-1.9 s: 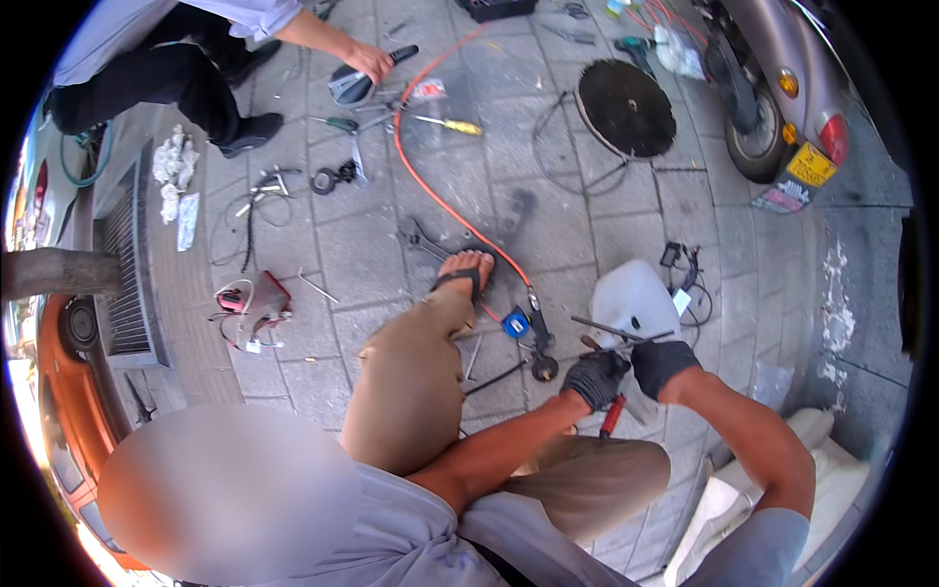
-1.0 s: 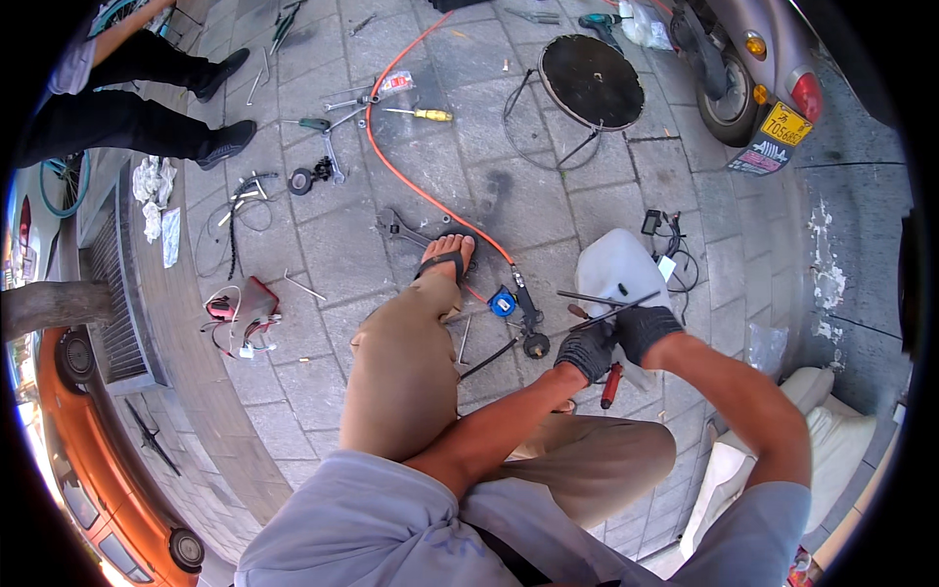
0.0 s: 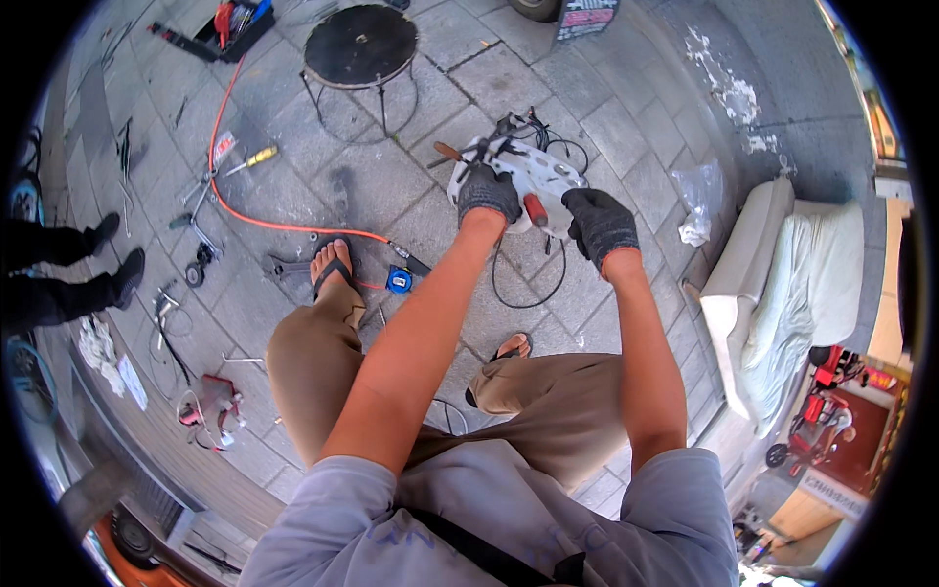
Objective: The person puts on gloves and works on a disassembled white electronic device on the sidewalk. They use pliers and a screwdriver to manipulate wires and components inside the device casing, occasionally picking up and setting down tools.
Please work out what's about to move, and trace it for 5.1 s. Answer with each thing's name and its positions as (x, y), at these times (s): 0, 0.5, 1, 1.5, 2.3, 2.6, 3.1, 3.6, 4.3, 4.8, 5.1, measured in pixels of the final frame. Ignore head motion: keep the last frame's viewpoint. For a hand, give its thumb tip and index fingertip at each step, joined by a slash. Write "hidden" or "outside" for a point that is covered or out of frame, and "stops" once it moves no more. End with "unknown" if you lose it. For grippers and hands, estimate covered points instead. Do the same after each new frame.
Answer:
silver hex key: (388, 331) (388, 331) (388, 331) (388, 331) (388, 331) (383, 331) (375, 330) (411, 282) (518, 150) hidden hidden
left hand: (505, 172)/(494, 175) (479, 144)/(480, 129) (447, 137)/(428, 105) (197, 126)/(204, 108) (178, 163)/(204, 136) (185, 221)/(215, 185) (203, 213)/(236, 180) (239, 200)/(267, 170) (270, 143)/(297, 124) (278, 133)/(301, 115) (257, 140)/(281, 117)
right hand: (571, 196)/(569, 203) (586, 219)/(587, 220) (549, 253)/(559, 247) (515, 268)/(525, 255) (411, 336)/(411, 334) (390, 352)/(391, 352) (393, 340)/(394, 343) (391, 347)/(394, 345) (543, 157)/(546, 153) (522, 150)/(521, 146) (538, 179)/(547, 181)

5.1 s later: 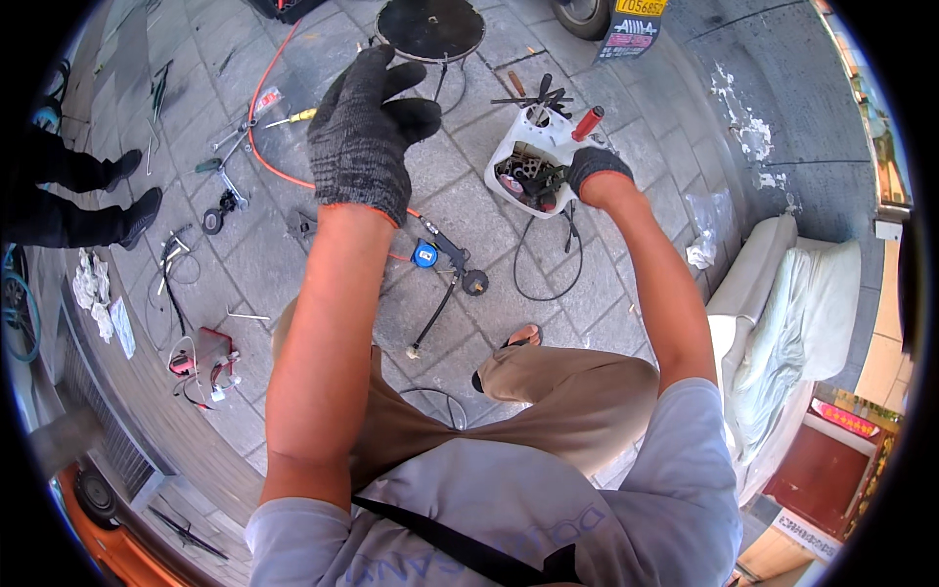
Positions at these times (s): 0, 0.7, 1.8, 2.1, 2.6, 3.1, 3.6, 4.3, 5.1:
long silver hex key: (246, 316) (246, 316) (246, 316) (242, 313) (253, 315) (296, 180) (531, 230) (561, 135) (550, 110)
left hand: (375, 58)/(388, 51) (423, 62)/(435, 58) (220, 173)/(231, 170) (274, 293)/(279, 300) (278, 313)/(285, 319) (297, 212)/(300, 210) (471, 209)/(471, 196) (500, 244)/(488, 219) (500, 250)/(488, 229)
right hand: (577, 172)/(583, 177) (514, 268)/(525, 262) (547, 251)/(555, 249) (550, 260)/(556, 263) (550, 254)/(555, 253) (503, 225)/(512, 219) (560, 214)/(554, 235) (592, 137)/(592, 145) (572, 101)/(580, 105)

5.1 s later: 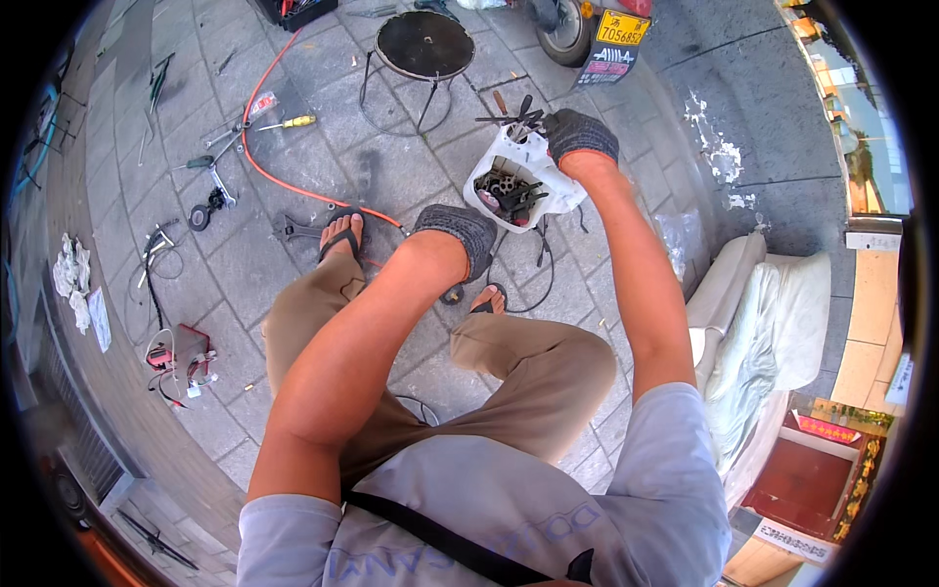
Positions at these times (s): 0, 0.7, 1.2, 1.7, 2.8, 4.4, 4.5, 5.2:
large silver open-end wrench: (222, 185) (222, 185) (222, 185) (222, 185) (222, 185) (228, 184) (228, 183) (343, 337)
left hand: (482, 258)/(471, 240) (482, 261)/(475, 244) (486, 256)/(481, 246) (518, 263)/(522, 254) (398, 349)/(385, 323) (261, 337)/(253, 314) (260, 336)/(253, 312) (270, 312)/(254, 296)
right hand: (553, 123)/(561, 127) (522, 142)/(527, 143) (557, 148)/(555, 138) (545, 160)/(546, 151) (457, 249)/(474, 231) (245, 209)/(252, 203) (246, 210)/(253, 205) (368, 357)/(381, 360)

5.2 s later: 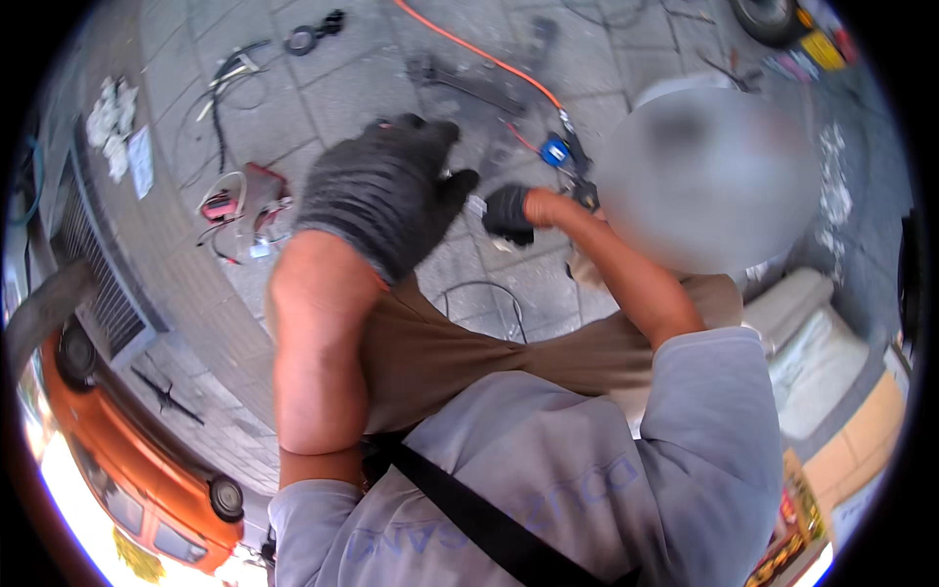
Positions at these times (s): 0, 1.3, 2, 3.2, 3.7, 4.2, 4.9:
white plastic jug tool caddy: (702, 123) (702, 123) (702, 123) (698, 119) (669, 109) (659, 113) (659, 113)
large silver open-end wrench: (477, 207) (592, 235) hidden (756, 99) (760, 116) (783, 130) (757, 150)
left hand: (472, 174)/(434, 142) (555, 128)/(526, 92) (626, 102)/(605, 70) (779, 34)/(730, 39) (783, 46)/(740, 64) (793, 49)/(761, 74) (726, 63)/(696, 51)
right hand: (491, 235)/(503, 241) (609, 244)/(598, 231) (784, 165)/(783, 146) (726, 124)/(729, 111) (701, 115)/(703, 102) (755, 117)/(740, 118) (785, 113)/(777, 105)

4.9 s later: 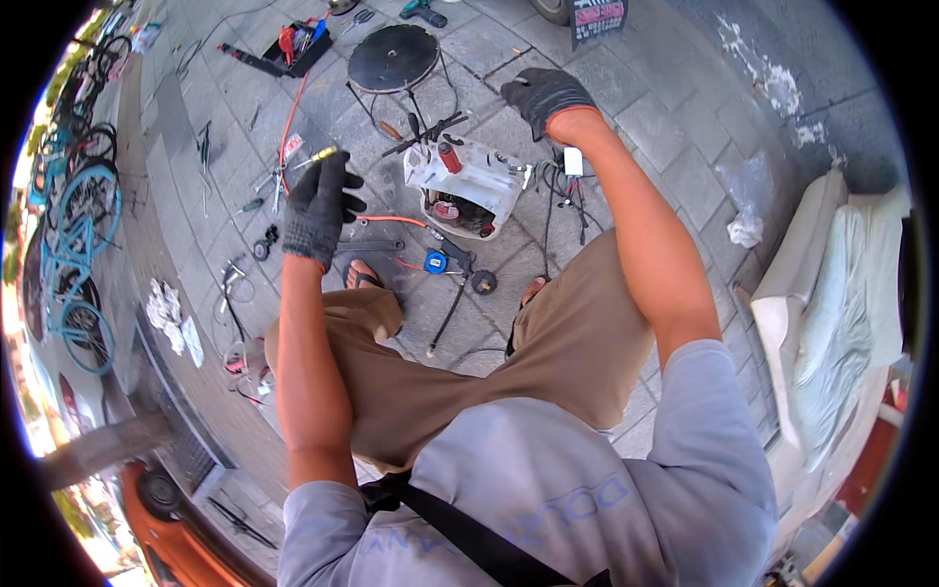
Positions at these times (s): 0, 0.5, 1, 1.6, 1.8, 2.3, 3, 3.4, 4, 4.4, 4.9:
large silver open-end wrench: (481, 155) (535, 157) (535, 153) (532, 160) hidden hidden hidden (534, 175) hidden hidden hidden
left hand: (336, 159)/(350, 158) (385, 228)/(376, 214) (395, 228)/(384, 214) (399, 229)/(388, 214) (402, 226)/(389, 214) (406, 223)/(395, 210) (388, 234)/(380, 225) (383, 241)/(376, 233) (371, 237)/(363, 232) (229, 196)/(228, 189) (189, 237)/(193, 225)
right hand: (505, 87)/(519, 83) (505, 107)/(511, 107) (530, 118)/(537, 113) (542, 129)/(546, 126) (545, 137)/(546, 132) (516, 145)/(517, 146) (545, 152)/(549, 155) (562, 181)/(572, 180) (581, 189)/(585, 188) (510, 186)/(512, 159) (518, 167)/(515, 151)

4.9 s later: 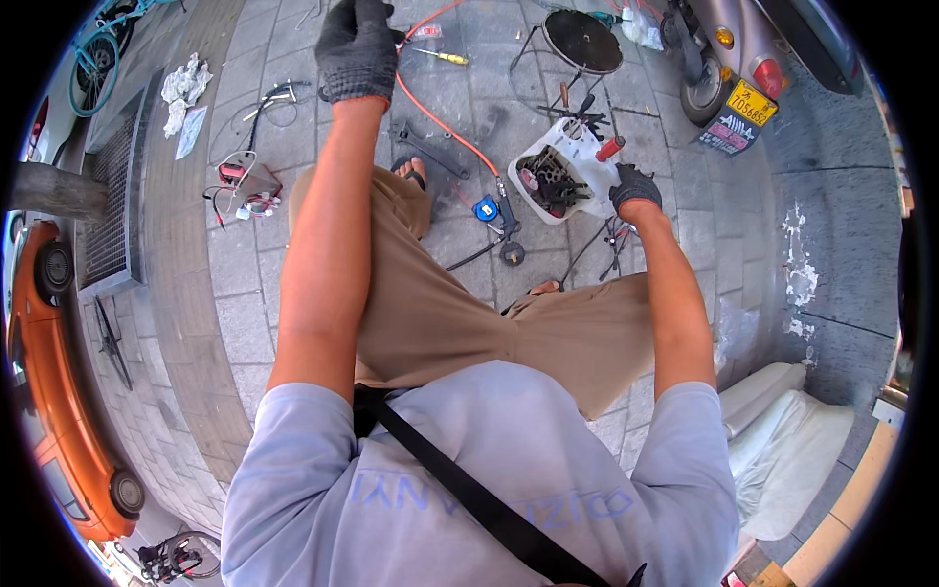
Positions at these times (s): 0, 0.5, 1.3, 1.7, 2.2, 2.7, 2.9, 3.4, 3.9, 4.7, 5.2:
silver combination wrench: (385, 56) (385, 56) (385, 56) (385, 56) (385, 56) (385, 56) (385, 56) (385, 56) (395, 59) (516, 97) (619, 150)
left hand: outside (498, 151)/(490, 135) (464, 193)/(454, 182) (460, 208)/(452, 198) (478, 209)/(471, 191) (489, 138)/(490, 119) (468, 181)/(461, 172) (409, 172)/(398, 165) (392, 160)/(388, 152) (442, 168)/(437, 153) (450, 160)/(438, 149)
right hand: (615, 188)/(618, 175) (598, 172)/(613, 174) (471, 330)/(476, 329) (472, 306)/(476, 306) (477, 315)/(477, 307) (488, 303)/(488, 298) (486, 267)/(493, 264) (414, 91)/(416, 93) (382, 76)/(382, 77) (510, 172)/(511, 169) (636, 168)/(632, 169)

